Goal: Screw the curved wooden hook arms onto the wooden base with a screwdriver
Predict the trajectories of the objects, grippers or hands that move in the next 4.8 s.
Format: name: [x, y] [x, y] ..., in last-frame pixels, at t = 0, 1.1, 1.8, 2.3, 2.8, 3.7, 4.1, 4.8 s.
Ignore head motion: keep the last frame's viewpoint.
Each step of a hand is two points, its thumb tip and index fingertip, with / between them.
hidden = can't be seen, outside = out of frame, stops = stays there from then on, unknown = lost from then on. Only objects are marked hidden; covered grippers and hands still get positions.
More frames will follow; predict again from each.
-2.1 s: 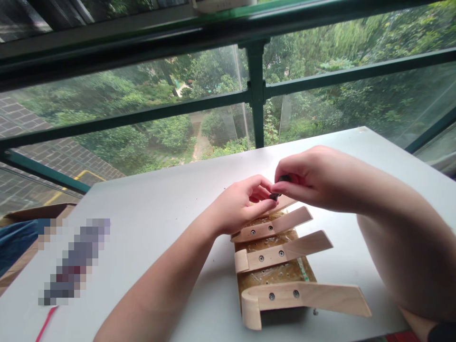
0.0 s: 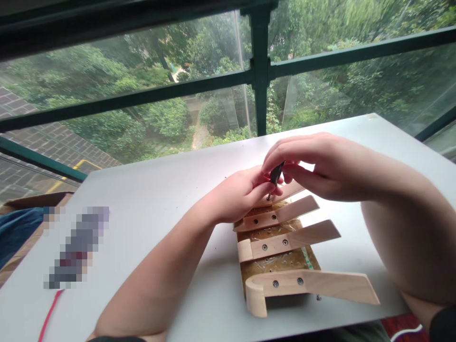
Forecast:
left hand: [277, 184]/[284, 184] [280, 188]/[279, 183] [275, 190]/[283, 186] [280, 192]/[279, 193] [278, 191]/[279, 193] [278, 191]/[281, 192] [276, 187]/[277, 186] [281, 190]/[278, 179]
right hand: [291, 171]/[269, 174] [295, 171]/[271, 172] [280, 170]/[279, 171] [275, 172]/[289, 171] [274, 166]/[291, 172] [273, 171]/[289, 172] [268, 169]/[277, 170] [280, 167]/[278, 171]

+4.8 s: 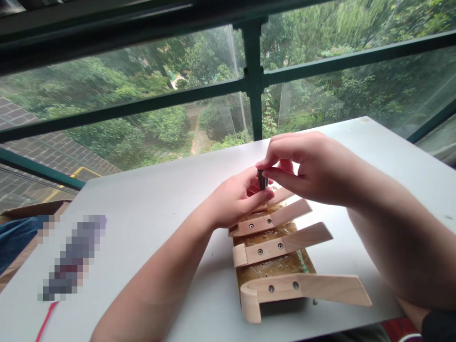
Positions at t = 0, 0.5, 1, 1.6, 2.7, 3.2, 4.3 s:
left hand: [275, 194]/[273, 184] [270, 193]/[271, 191] [275, 194]/[265, 184] [264, 191]/[267, 195] [255, 196]/[271, 193] [258, 196]/[265, 188] [276, 197]/[276, 191]
right hand: [272, 172]/[271, 176] [270, 173]/[272, 178] [271, 175]/[276, 181] [258, 185]/[252, 180] [259, 187]/[244, 170] [260, 187]/[245, 172] [279, 174]/[261, 182]

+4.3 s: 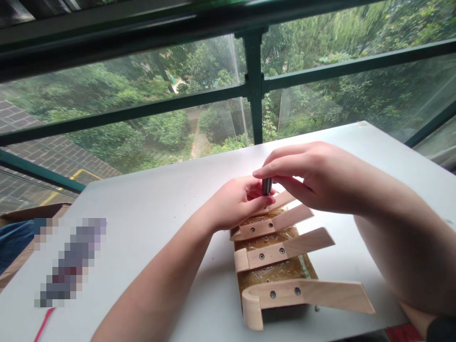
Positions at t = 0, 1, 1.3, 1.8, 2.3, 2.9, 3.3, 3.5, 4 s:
left hand: [277, 201]/[277, 195] [277, 201]/[273, 192] [277, 200]/[270, 195] [277, 200]/[272, 195] [274, 202]/[270, 203] [276, 199]/[265, 207] [263, 201]/[264, 205] [267, 201]/[265, 205] [273, 200]/[265, 206]
right hand: [281, 178]/[263, 187] [276, 174]/[265, 177] [269, 184]/[271, 182] [256, 181]/[271, 179] [271, 189]/[248, 191] [260, 185]/[260, 185] [258, 192]/[257, 187] [262, 192]/[256, 189] [265, 190]/[255, 188]

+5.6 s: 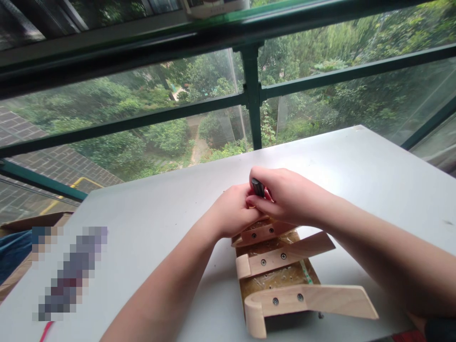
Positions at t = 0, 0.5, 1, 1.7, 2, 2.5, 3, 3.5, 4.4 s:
small black screwdriver: [258, 188] [258, 188] [257, 189] [256, 187] [256, 187] [260, 182] [266, 178] [262, 180] [258, 183]
left hand: [257, 209]/[267, 208] [257, 210]/[264, 208] [259, 209]/[263, 210] [260, 208]/[264, 209] [261, 208]/[264, 208] [266, 206]/[269, 205] [273, 204]/[270, 206] [266, 205]/[269, 208] [262, 208]/[267, 208]
right hand: [253, 200]/[261, 193] [253, 199]/[258, 193] [253, 200]/[258, 193] [256, 199]/[267, 195] [253, 196]/[265, 193] [258, 194]/[265, 191] [262, 187]/[272, 185] [257, 192]/[266, 188] [254, 194]/[262, 192]

